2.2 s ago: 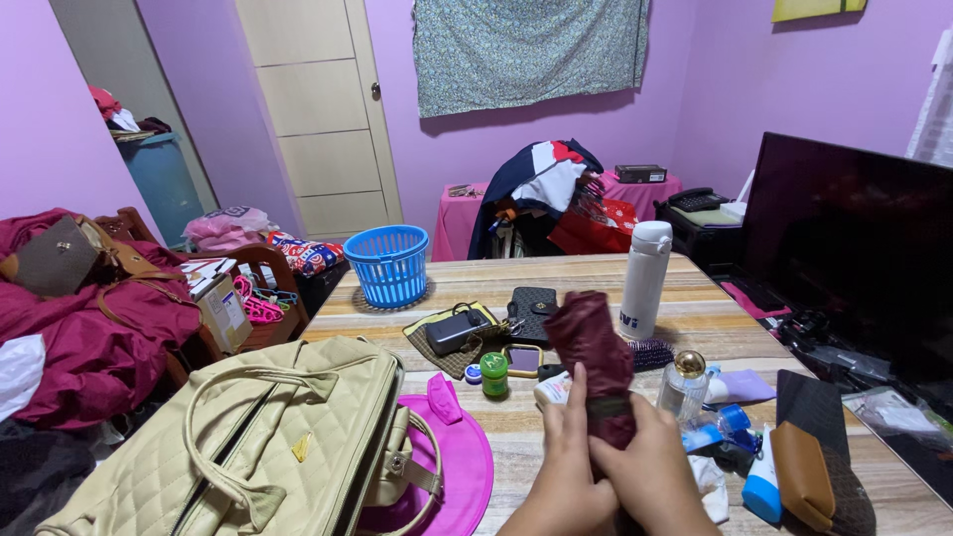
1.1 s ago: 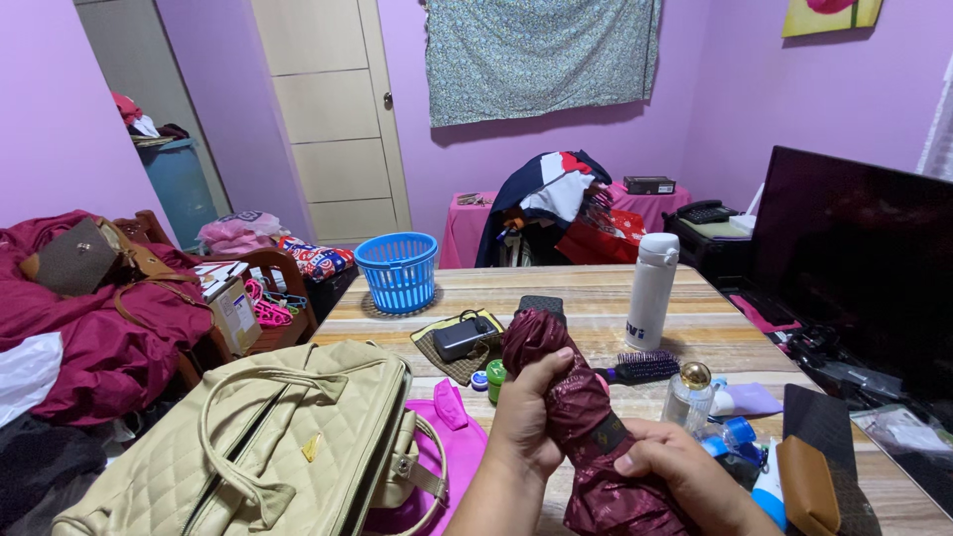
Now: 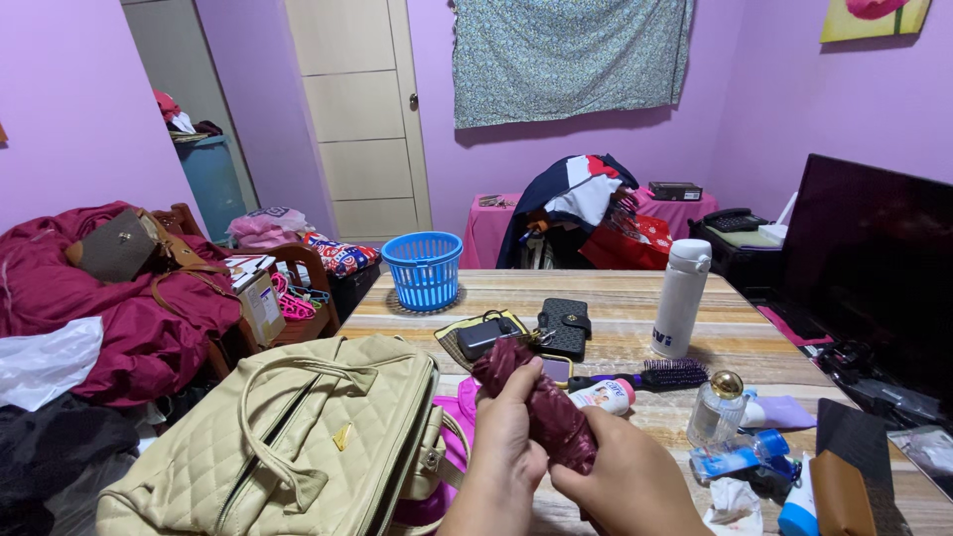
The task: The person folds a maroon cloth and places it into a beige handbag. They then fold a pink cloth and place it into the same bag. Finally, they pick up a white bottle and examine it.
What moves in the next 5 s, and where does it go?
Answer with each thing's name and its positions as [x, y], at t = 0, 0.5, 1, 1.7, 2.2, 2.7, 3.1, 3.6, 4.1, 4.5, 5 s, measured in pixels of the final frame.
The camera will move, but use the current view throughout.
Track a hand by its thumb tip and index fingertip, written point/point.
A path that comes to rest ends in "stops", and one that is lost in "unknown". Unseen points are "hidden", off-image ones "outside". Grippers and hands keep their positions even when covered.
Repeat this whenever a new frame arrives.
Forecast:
maroon folded umbrella: [548, 412] [554, 406] [547, 421] [523, 393] [443, 370] [351, 384] [329, 406] [319, 419] [372, 438] [321, 426] [272, 430]
beige quilted handbag: [290, 441] [290, 441] [290, 441] [286, 452] [312, 436] [316, 421] [312, 423] [309, 424] [310, 444] [286, 423] [297, 394]
left hand: [535, 361]/[535, 363] [543, 366]/[538, 363] [499, 353]/[517, 351] [390, 441]/[371, 397] [287, 354]/[300, 332] [267, 345]/[279, 324] [274, 348]/[285, 329] [295, 351]/[304, 332] [231, 451]/[234, 428] [165, 396]/[167, 382] [134, 380]/[139, 361]
right hand: [551, 465]/[571, 422] [558, 461]/[590, 434] [569, 476]/[570, 416] [538, 448]/[547, 395] [474, 415]/[473, 355] [393, 406]/[371, 356] [375, 425]/[356, 374] [334, 450]/[321, 392] [391, 453]/[409, 418] [352, 433]/[360, 415] [285, 457]/[300, 408]

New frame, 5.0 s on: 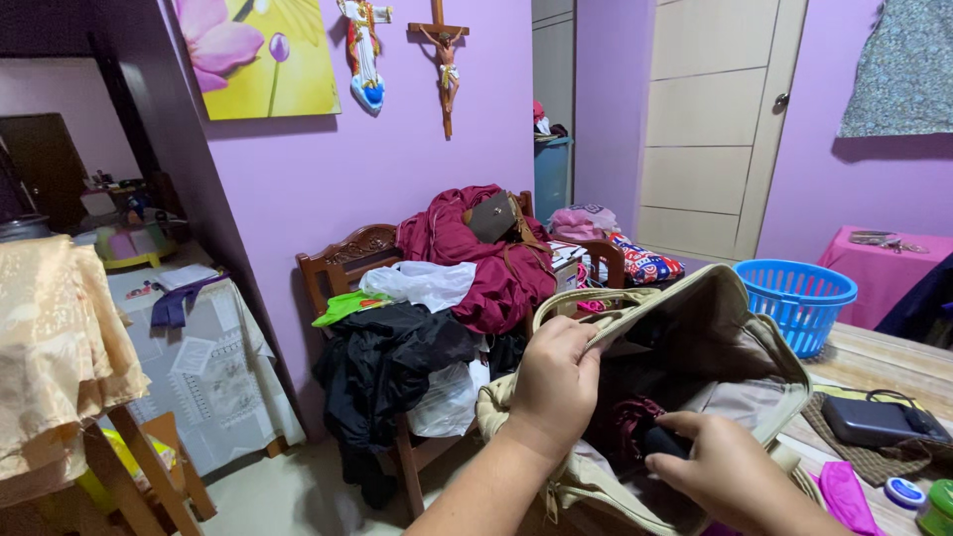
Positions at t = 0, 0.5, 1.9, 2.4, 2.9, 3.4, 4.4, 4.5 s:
maroon folded umbrella: [634, 427] [607, 438] hidden hidden hidden hidden hidden hidden
beige quilted handbag: [648, 402] [649, 405] [605, 414] stops
left hand: [597, 347]/[602, 334] [596, 349]/[600, 338] outside/[846, 516] outside outside outside outside outside
right hand: [648, 461]/[660, 419] [588, 468]/[603, 419] [936, 502]/[883, 481] outside outside outside outside outside

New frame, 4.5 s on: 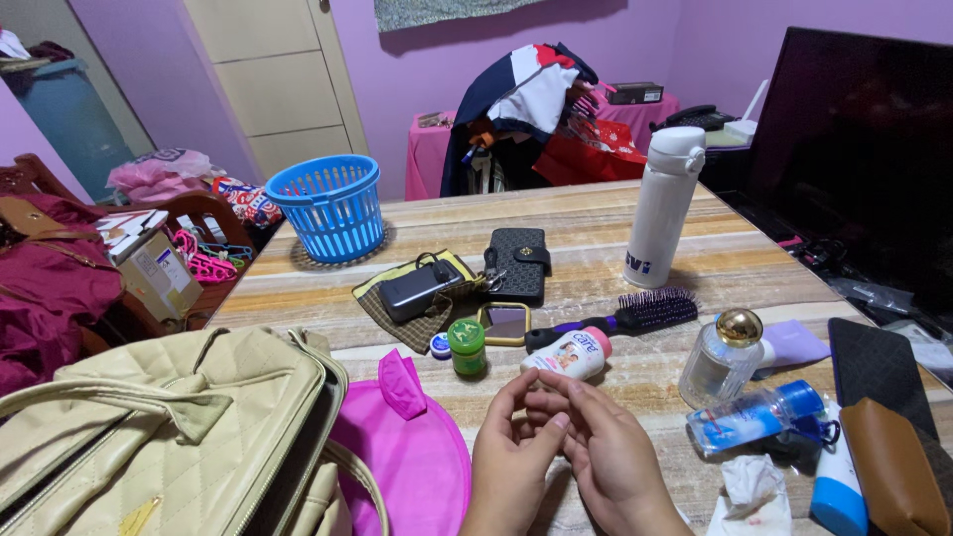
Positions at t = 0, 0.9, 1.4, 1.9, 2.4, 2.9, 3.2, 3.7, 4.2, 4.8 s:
left hand: [561, 420]/[536, 375] [560, 421]/[531, 374] [562, 420]/[532, 372] [563, 422]/[533, 373] [562, 422]/[532, 372] [562, 426]/[531, 376] [558, 429]/[526, 380] [562, 435]/[461, 370] [551, 452]/[497, 381] [554, 462]/[495, 397]
right hand: [579, 387]/[543, 378] [575, 388]/[541, 377] [574, 387]/[540, 376] [573, 387]/[539, 375] [570, 388]/[537, 377] [573, 384]/[538, 378] [588, 384]/[551, 380] [564, 402]/[558, 370] [549, 447]/[617, 368] [551, 450]/[616, 372]

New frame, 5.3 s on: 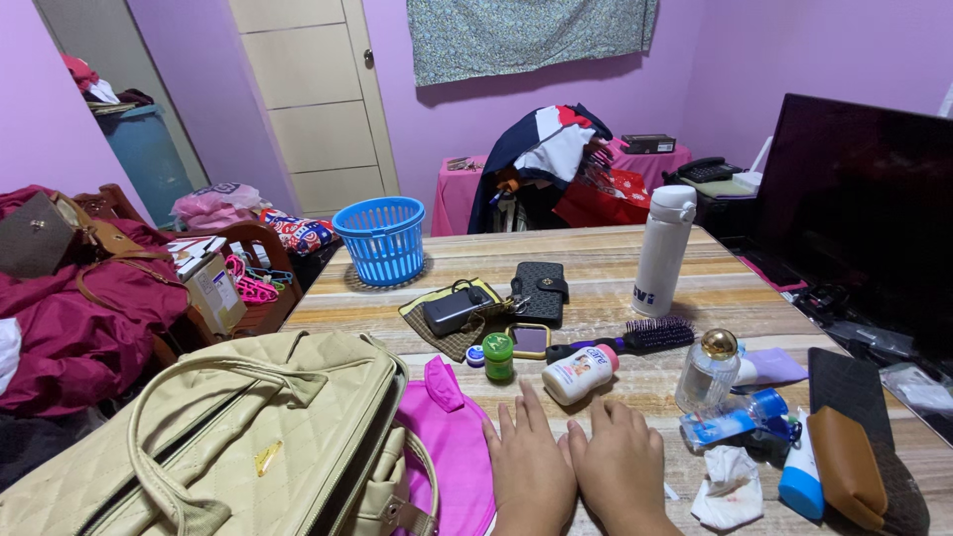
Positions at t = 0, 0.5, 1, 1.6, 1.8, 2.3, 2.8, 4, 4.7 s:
small pink fabric pouch: [442, 384] [442, 384] [442, 384] [442, 384] [442, 384] [442, 384] [442, 384] [521, 416] [580, 410]
left hand: [565, 439]/[519, 386] [570, 429]/[524, 368] [560, 439]/[506, 382] [562, 436]/[524, 372] [564, 436]/[511, 375] [497, 436]/[443, 401] [508, 457]/[490, 420] [507, 439]/[505, 418] [568, 432]/[565, 404]
right hand: [572, 430]/[597, 401] [571, 429]/[636, 372] [561, 429]/[621, 369] [561, 428]/[619, 360] [561, 430]/[618, 366] [559, 435]/[607, 374] [547, 440]/[560, 377] [539, 447]/[562, 395] [606, 411]/[602, 388]

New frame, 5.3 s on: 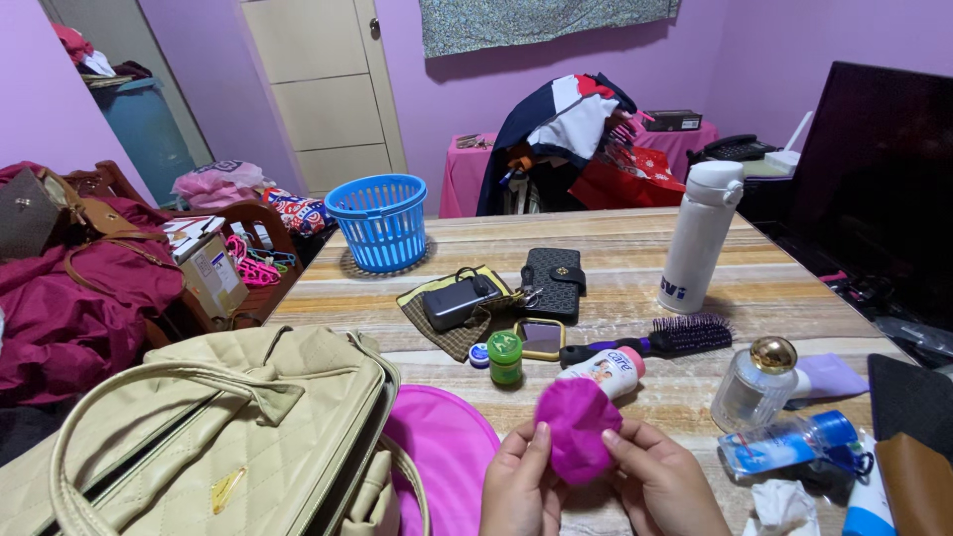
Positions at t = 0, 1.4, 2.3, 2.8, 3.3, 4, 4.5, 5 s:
small pink fabric pouch: [578, 429] [590, 442] [590, 432] [586, 430] [582, 430] [592, 434] [594, 438] [596, 447]
left hand: [540, 430]/[553, 425] [595, 490]/[575, 425] [604, 494]/[576, 427] [600, 477]/[588, 447] [604, 505]/[565, 423] [523, 464]/[504, 426] [512, 458]/[505, 435] [496, 472]/[480, 446]
right hand: [613, 438]/[599, 426] [601, 450]/[604, 428] [604, 463]/[604, 431] [607, 463]/[605, 422] [607, 457]/[610, 418] [616, 445]/[630, 401] [610, 451]/[625, 406] [609, 479]/[620, 421]

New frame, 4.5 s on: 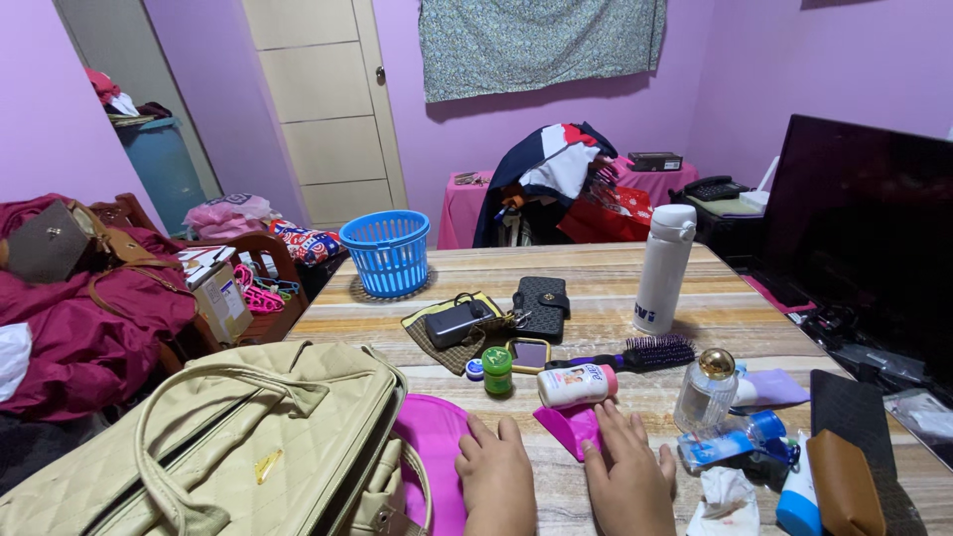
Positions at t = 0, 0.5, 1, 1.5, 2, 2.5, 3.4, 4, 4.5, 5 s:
round pink foldable fan: [432, 454] [426, 453] [436, 466] [458, 475] [468, 479] [460, 487] [620, 360] [639, 322] [641, 314] [732, 319]
small pink fabric pouch: [570, 427] [572, 435] [569, 434] [560, 434] [582, 460] stops
left hand: [504, 452]/[498, 433] [489, 463]/[476, 442] [501, 485]/[488, 464] [555, 491]/[545, 478] [577, 519]/[576, 486] [580, 461]/[608, 436] [482, 356]/[496, 385] [495, 327]/[515, 353] [517, 331]/[528, 306] [576, 342]/[606, 311]
right hand: [587, 444]/[600, 406] [586, 468]/[596, 419] [587, 462]/[597, 416] [576, 463]/[579, 411] [557, 490]/[559, 432] [602, 416]/[589, 396] [758, 306]/[739, 309] [818, 309]/[800, 302] [870, 277]/[856, 295] [927, 263]/[822, 287]

